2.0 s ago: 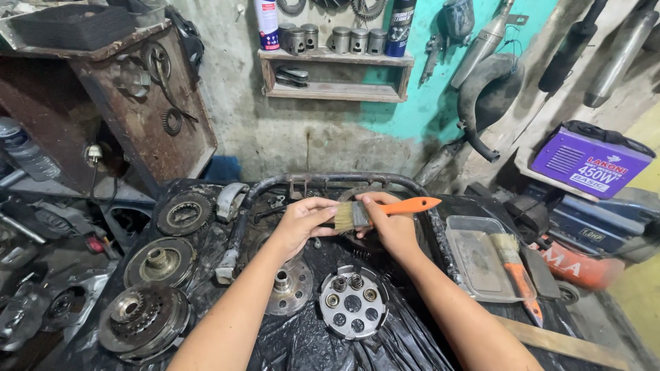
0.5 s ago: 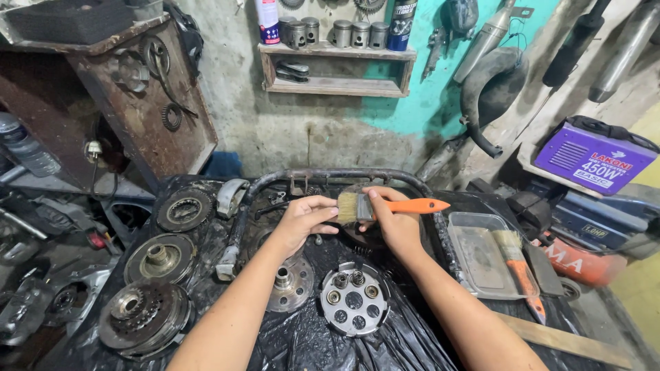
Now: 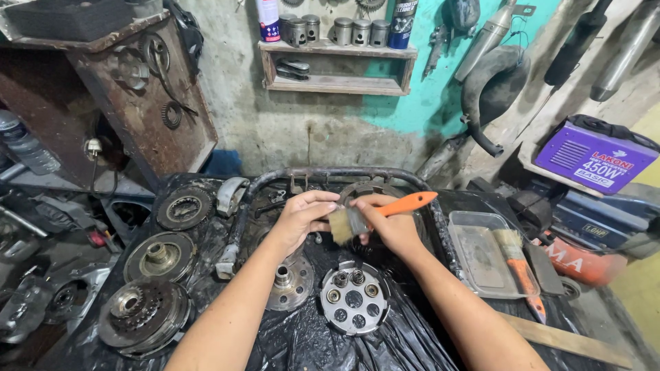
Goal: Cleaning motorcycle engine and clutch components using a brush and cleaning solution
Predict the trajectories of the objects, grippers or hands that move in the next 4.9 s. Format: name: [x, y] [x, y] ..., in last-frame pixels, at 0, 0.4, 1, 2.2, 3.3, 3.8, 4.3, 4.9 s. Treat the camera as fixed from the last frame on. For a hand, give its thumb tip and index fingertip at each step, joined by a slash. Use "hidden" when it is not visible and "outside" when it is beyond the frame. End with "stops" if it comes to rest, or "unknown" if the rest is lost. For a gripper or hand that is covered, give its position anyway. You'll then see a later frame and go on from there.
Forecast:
orange-handled paintbrush: [381, 213] [382, 212] [381, 212] [392, 202] [383, 212] stops
small metal clutch spring: hidden [335, 206] [337, 209] [338, 211] [334, 212] [342, 222] [340, 216] [337, 209]
left hand: [335, 205]/[338, 197] [334, 204]/[338, 191] [334, 203]/[339, 188] [336, 207]/[339, 188] [337, 210]/[339, 189] [342, 222]/[343, 191] [339, 212]/[337, 189] [337, 205]/[336, 205]
right hand: [358, 204]/[351, 202] [359, 203]/[352, 200] [357, 203]/[353, 203] [376, 186]/[369, 179] [362, 202]/[356, 202] [359, 195]/[354, 190] [366, 199]/[358, 199] [365, 203]/[355, 204]

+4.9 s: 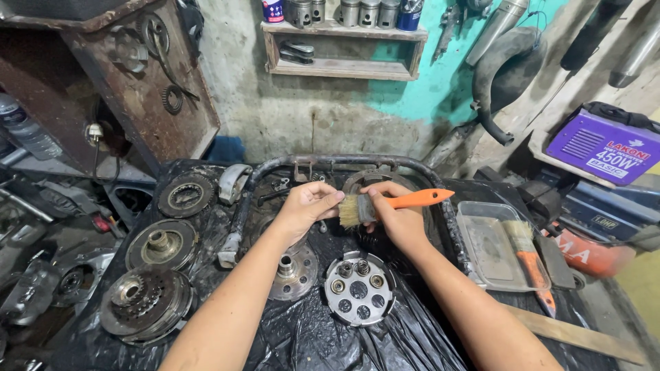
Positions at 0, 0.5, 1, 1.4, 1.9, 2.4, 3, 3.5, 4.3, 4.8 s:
left hand: [341, 194]/[340, 193] [345, 197]/[349, 186] [340, 195]/[346, 186] [343, 201]/[338, 177] [339, 189]/[334, 168] [341, 193]/[343, 183] [339, 194]/[341, 178] [344, 209]/[341, 178] [337, 202]/[341, 177] [338, 204]/[342, 177]
right hand: [371, 192]/[361, 193] [379, 182]/[367, 183] [378, 180]/[376, 168] [375, 181]/[368, 173] [364, 188]/[357, 180] [365, 190]/[359, 185] [388, 177]/[377, 168] [376, 180]/[366, 174] [378, 185]/[369, 177] [379, 186]/[361, 189]

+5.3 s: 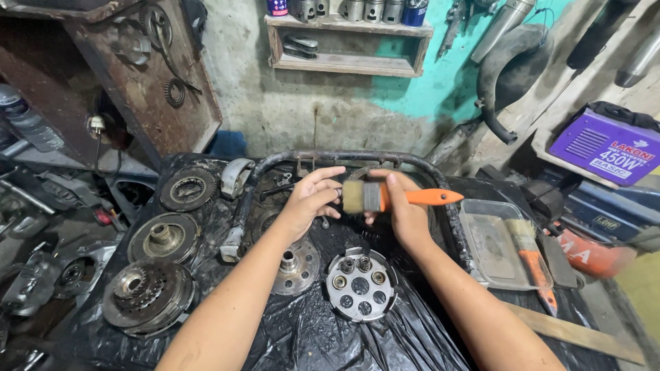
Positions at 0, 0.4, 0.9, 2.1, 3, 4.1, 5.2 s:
right hand: [391, 176]/[370, 173] [383, 185]/[365, 190] [381, 184]/[367, 191] [402, 172]/[379, 173] [385, 175]/[369, 175] [392, 170]/[373, 172] [381, 182]/[366, 188]

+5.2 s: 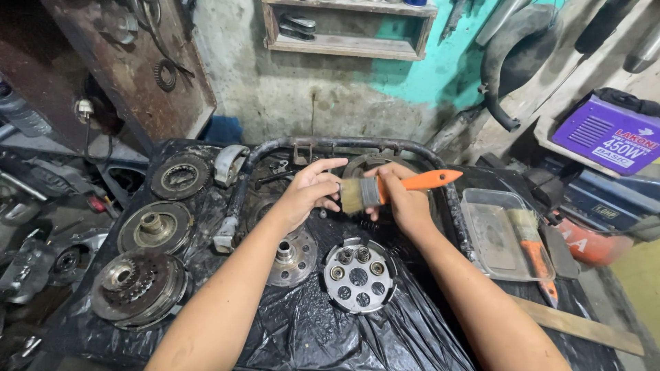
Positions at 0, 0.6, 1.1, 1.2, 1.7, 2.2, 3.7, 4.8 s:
orange-handled paintbrush: [397, 187] [397, 187] [405, 180] [407, 176] [400, 184] [401, 184] [397, 183] [401, 180]
right hand: [381, 170]/[366, 176] [382, 170]/[366, 178] [396, 161]/[377, 159] [402, 157]/[383, 151] [385, 164]/[366, 171] [384, 162]/[374, 170] [377, 161]/[369, 184] [389, 160]/[375, 158]

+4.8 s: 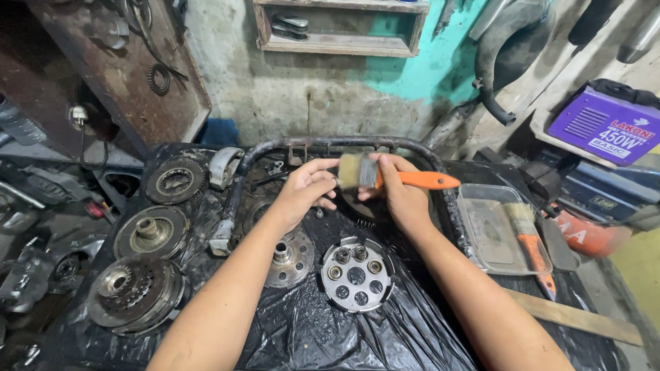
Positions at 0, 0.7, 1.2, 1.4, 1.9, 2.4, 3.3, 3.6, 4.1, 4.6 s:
orange-handled paintbrush: [396, 177] [395, 182] [401, 177] [400, 180] [394, 185] [409, 175] [401, 177] stops
small metal clutch spring: [335, 181] [335, 179] [334, 181] [334, 182] [335, 181] [317, 176] hidden hidden [375, 265] [375, 265]
left hand: [335, 183]/[339, 164] [334, 180]/[341, 170] [334, 183]/[340, 174] [337, 182]/[342, 173] [336, 180]/[339, 171] [337, 178]/[352, 171] [391, 258]/[382, 260] [386, 250]/[378, 261] [374, 248]/[371, 254] [354, 254]/[361, 246]
right hand: [383, 158]/[369, 156] [381, 163]/[365, 170] [393, 155]/[376, 157] [388, 162]/[370, 168] [380, 164]/[364, 173] [410, 151]/[387, 154] [397, 153]/[378, 157] [398, 153]/[377, 156] [388, 151]/[369, 154] [383, 154]/[364, 157]

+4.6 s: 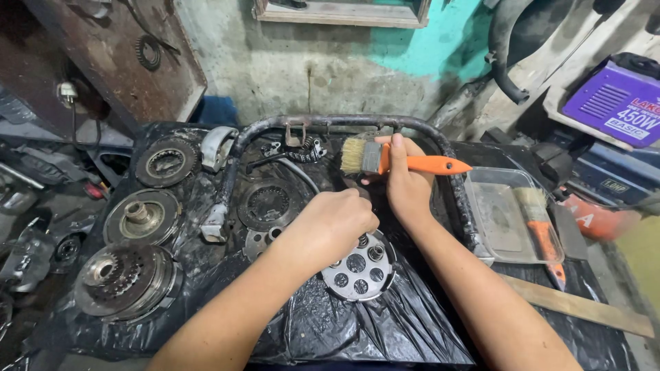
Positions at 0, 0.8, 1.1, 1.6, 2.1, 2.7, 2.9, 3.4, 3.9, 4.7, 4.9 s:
orange-handled paintbrush: [402, 162] [401, 163] [399, 164] [399, 164] [418, 154] [417, 154] [443, 142] [534, 162] [489, 171] [564, 134] [552, 139]
left hand: [353, 241]/[361, 233] [355, 242]/[365, 231] [357, 238]/[364, 235] [360, 241]/[357, 242] [415, 273]/[393, 243] [398, 239]/[393, 222] [369, 216]/[366, 207] [322, 171]/[331, 168] [326, 180]/[332, 175] stops
right hand: [385, 135]/[365, 138] [386, 136]/[366, 141] [381, 138]/[363, 142] [382, 139]/[364, 143] [427, 127]/[394, 135] [426, 128]/[393, 134] [436, 114]/[411, 125] [506, 164]/[501, 177] [484, 202]/[474, 182] [543, 148]/[541, 146] [523, 131]/[552, 158]

